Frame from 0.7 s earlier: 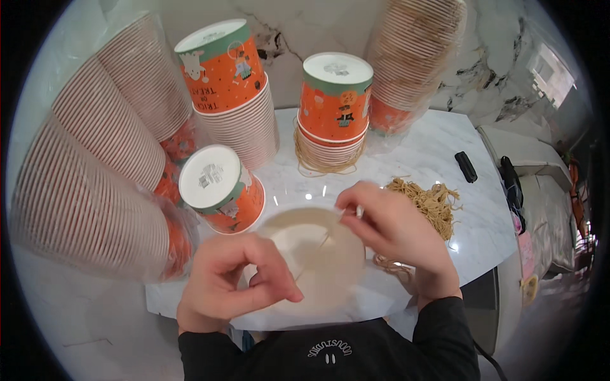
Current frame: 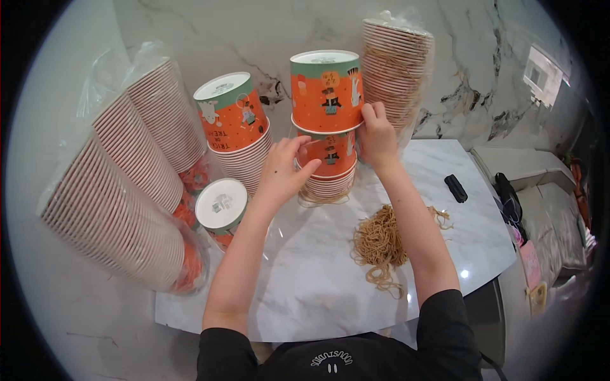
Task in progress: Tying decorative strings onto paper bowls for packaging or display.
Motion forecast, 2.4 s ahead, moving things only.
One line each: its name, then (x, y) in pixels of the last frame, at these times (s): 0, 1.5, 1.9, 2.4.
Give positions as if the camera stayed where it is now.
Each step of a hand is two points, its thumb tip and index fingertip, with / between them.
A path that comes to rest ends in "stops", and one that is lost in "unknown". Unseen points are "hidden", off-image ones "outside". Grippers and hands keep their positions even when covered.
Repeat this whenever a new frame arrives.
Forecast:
orange Halloween paper bowl with string handle: (327, 92) (324, 132) stops
orange Halloween paper bowl: (223, 211) (250, 223) (238, 208) (249, 205)
orange Halloween paper bowl: hidden hidden (301, 211) (345, 209)
left hand: (314, 163)/(308, 140) (242, 246)/(231, 241) (201, 232)/(190, 225) (216, 228)/(227, 222)
right hand: (363, 121)/(363, 113) (294, 258)/(287, 253) (316, 231)/(309, 224) (391, 233)/(385, 224)

